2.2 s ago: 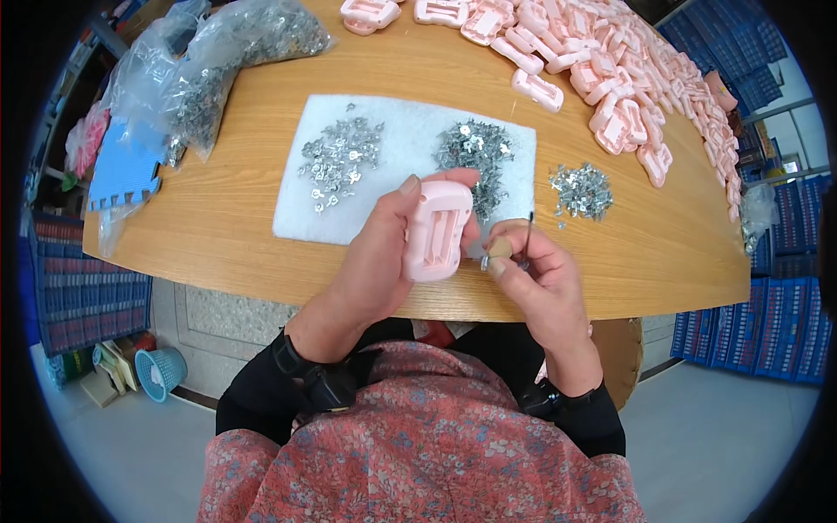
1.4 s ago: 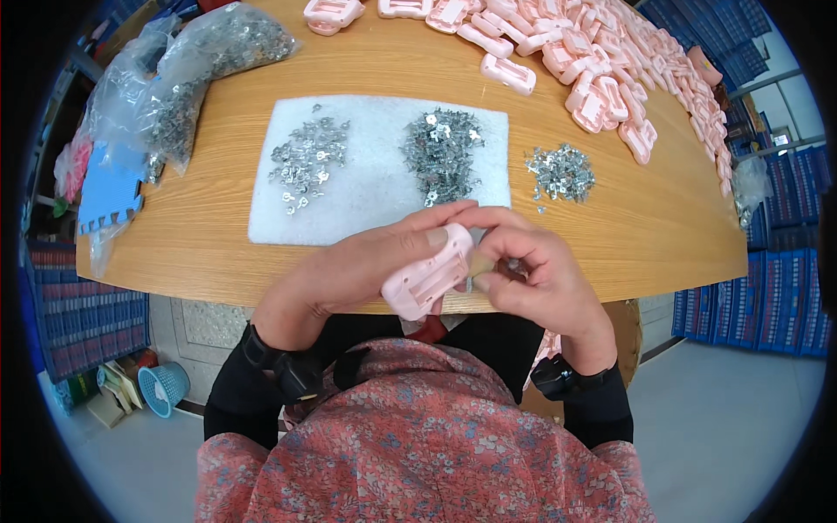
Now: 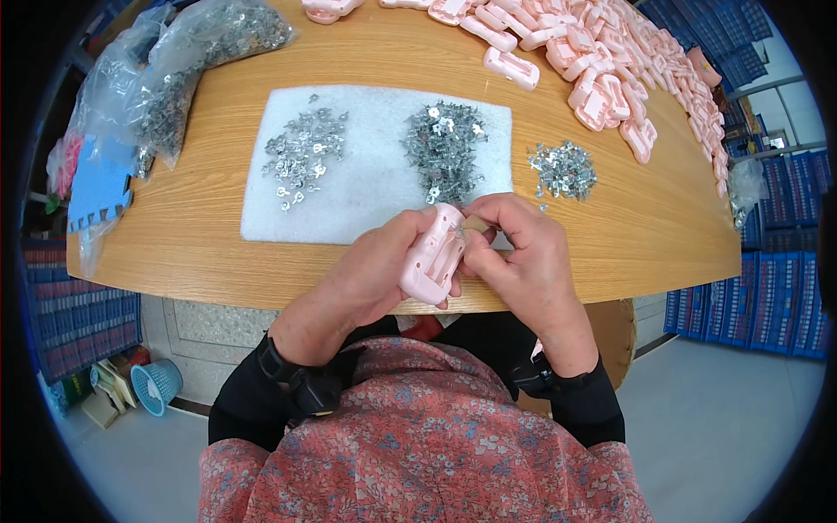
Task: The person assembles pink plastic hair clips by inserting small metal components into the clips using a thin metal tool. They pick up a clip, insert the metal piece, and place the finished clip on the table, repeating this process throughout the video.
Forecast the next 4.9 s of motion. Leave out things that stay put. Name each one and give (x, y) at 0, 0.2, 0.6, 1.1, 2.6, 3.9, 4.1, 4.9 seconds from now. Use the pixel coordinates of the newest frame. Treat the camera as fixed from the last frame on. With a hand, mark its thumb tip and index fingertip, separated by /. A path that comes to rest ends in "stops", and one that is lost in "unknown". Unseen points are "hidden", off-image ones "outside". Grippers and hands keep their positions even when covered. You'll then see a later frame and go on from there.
pink plastic shell: (433, 254) (434, 260) (438, 262) (452, 270) (321, 263) (335, 215) (345, 216) (346, 147)
thin metal tool: hidden (456, 221) (495, 206) (507, 220) (345, 143) (413, 146) hidden hidden
left hand: (432, 211)/(468, 239) (435, 214)/(470, 238) (434, 218)/(472, 219) (451, 246)/(463, 215) (314, 244)/(346, 226) (349, 195)/(368, 168) (364, 207)/(378, 168) (376, 158)/(369, 117)
right hand: (474, 237)/(478, 221) (464, 236)/(474, 221) (469, 234)/(469, 229) (477, 244)/(481, 239) (354, 158)/(364, 145) (386, 191)/(389, 184) (395, 200)/(400, 195) (423, 168)/(425, 162)

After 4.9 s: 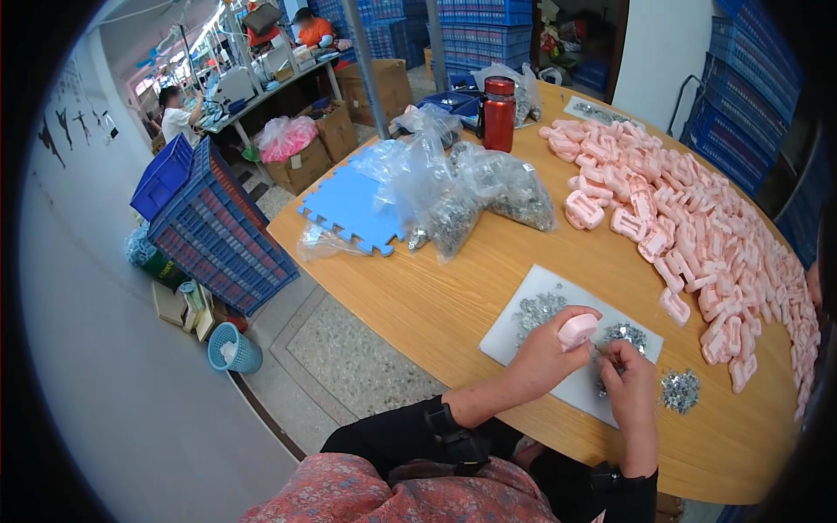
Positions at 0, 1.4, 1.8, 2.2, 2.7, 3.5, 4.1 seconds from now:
pink plastic shell: (577, 331) (587, 352) (575, 356) (572, 364) (572, 371) (575, 393) (581, 403)
thin metal tool: hidden hidden (631, 360) (623, 365) (631, 371) (630, 378) (630, 383)
left hand: (590, 345)/(595, 320) (597, 370)/(604, 343) (592, 377)/(599, 349) (592, 377)/(600, 351) (594, 381)/(600, 356) (578, 351)/(606, 378) (589, 362)/(612, 381)
right hand: (603, 361)/(606, 358) (609, 369)/(609, 372) (605, 374)/(606, 374) (597, 381)/(596, 373) (602, 386)/(603, 385) (599, 388)/(606, 379) (609, 387)/(608, 376)

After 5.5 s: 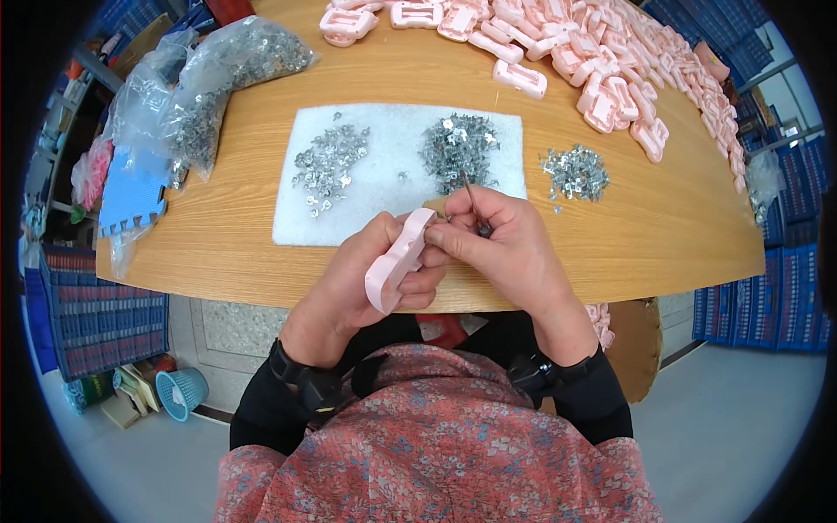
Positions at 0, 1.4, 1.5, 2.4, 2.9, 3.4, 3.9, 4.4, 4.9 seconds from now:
pink plastic shell: (399, 259) (471, 304) (473, 304) (469, 294) (486, 199) (470, 206) (471, 248) (472, 252) (477, 253)
thin metal tool: (472, 199) (499, 333) (502, 329) (549, 190) (568, 201) (537, 210) (508, 234) (479, 258) (511, 233)
small metal contact plate: hidden hidden hidden (553, 194) (521, 215) (504, 225) (488, 216) (481, 223) (488, 228)
left hand: (404, 227)/(441, 232) (441, 267)/(477, 256) (443, 273)/(476, 259) (482, 267)/(507, 254) (519, 226)/(509, 173) (501, 223)/(497, 183) (459, 196)/(503, 215) (459, 201)/(502, 218) (466, 202)/(507, 233)
right hand: (435, 232)/(440, 220) (472, 358)/(493, 306) (472, 353)/(491, 304) (561, 200)/(564, 189) (531, 214)/(549, 227) (513, 233)/(517, 233) (505, 231)/(510, 220) (506, 257)/(509, 244) (511, 243)/(511, 214)

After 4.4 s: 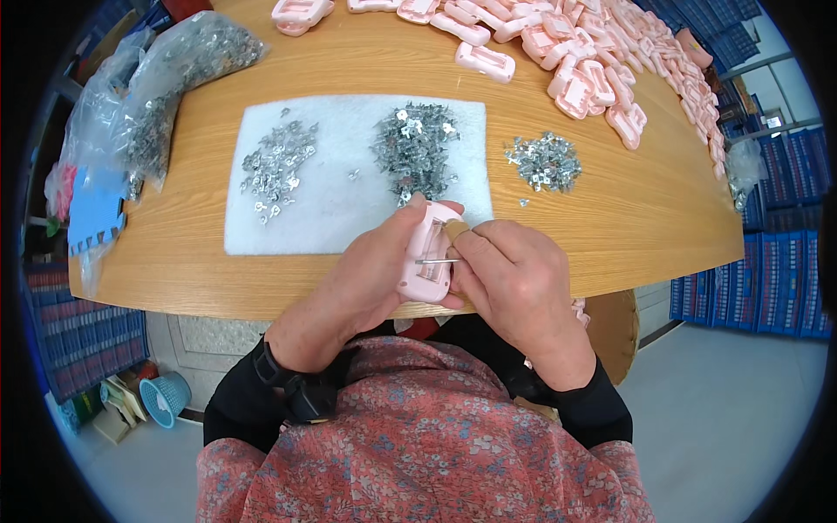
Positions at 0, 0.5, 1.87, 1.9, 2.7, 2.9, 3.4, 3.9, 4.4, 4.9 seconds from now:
pink plastic shell: (430, 252) (436, 255) (410, 242) (409, 243) (476, 242) (515, 233) (537, 218) stops
thin metal tool: (437, 261) (471, 234) hidden hidden hidden hidden (602, 215) stops
left hand: (414, 199)/(463, 215) (422, 200)/(469, 231) (424, 210)/(456, 214) (425, 208)/(452, 212) (431, 283)/(437, 258) (340, 370)/(340, 382) (297, 422)/(301, 428) (302, 405)/(310, 410) stops
right hand: (466, 259)/(469, 247) (471, 245)/(471, 214) (453, 274)/(444, 248) (450, 279)/(441, 252) (500, 257)/(516, 224) (546, 231)/(547, 211) (568, 216)/(565, 203) stops

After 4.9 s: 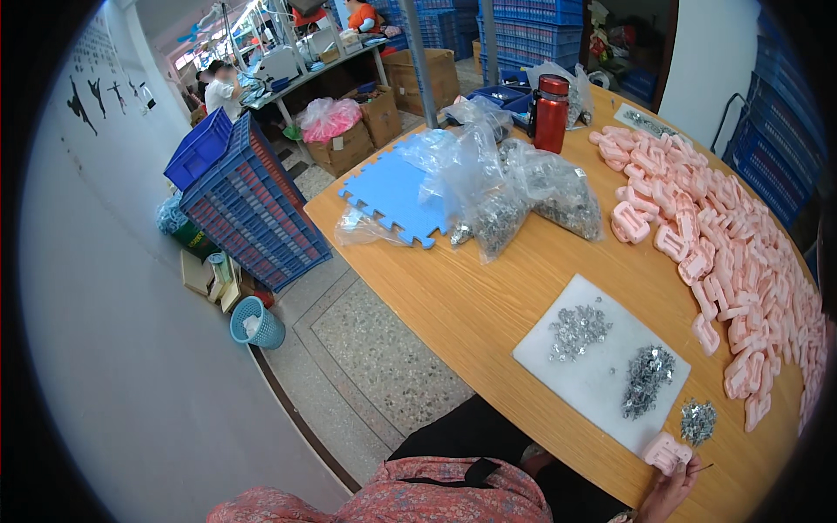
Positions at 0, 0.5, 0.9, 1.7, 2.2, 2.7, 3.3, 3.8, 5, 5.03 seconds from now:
pink plastic shell: (667, 454) (667, 454) (667, 455) (666, 454) (656, 447) (659, 441) (643, 451) (645, 458) outside outside
thin metal tool: (704, 468) (704, 469) (703, 470) (703, 468) (700, 462) (697, 456) (681, 464) (681, 475) outside outside
left hand: (376, 457)/(372, 461) (377, 460)/(374, 462) (377, 462)/(374, 463) (373, 469)/(370, 466) (324, 466)/(331, 460) (492, 433)/(492, 433) (631, 449)/(641, 432) (631, 439)/(633, 432) (609, 437)/(616, 431) (610, 439)/(616, 432)
right hand: (681, 463)/(687, 452) (682, 464)/(687, 451) (681, 464)/(686, 452) (681, 463)/(685, 451) (671, 457)/(676, 448) (675, 454)/(675, 447) (659, 464)/(661, 455) (661, 472)/(661, 463) outside outside

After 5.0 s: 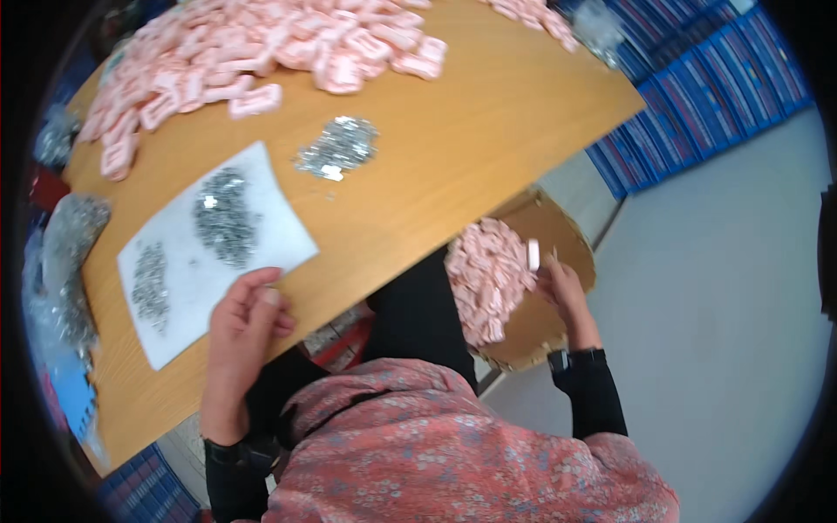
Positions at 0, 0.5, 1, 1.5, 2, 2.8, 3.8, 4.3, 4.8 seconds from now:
thin metal tool: (555, 255) (394, 102) (338, 159) (253, 277) (274, 204) hidden (262, 216) (259, 239) (256, 265)
pink plastic shell: (340, 72) (340, 72) (357, 56) (207, 305) (184, 334) (204, 285) (209, 270) (207, 306) (217, 317)
small metal contact piece: hidden hidden hidden hidden hidden hidden (261, 248) (264, 247) (225, 283)
left hand: (272, 293)/(277, 275) (289, 304)/(291, 283) (292, 306)/(296, 286) (185, 298)/(222, 249) (162, 324)/(182, 275) (239, 273)/(240, 230) (243, 254)/(239, 223) (175, 269)/(229, 234) (189, 279)/(240, 259)
right hand: (547, 260)/(538, 266) (384, 115)/(398, 107) (363, 73)/(379, 59) (266, 313)/(243, 299) (275, 212)/(269, 196) (290, 220)/(294, 218) (264, 245)/(275, 242) (271, 247)/(277, 245) (237, 285)/(233, 271)

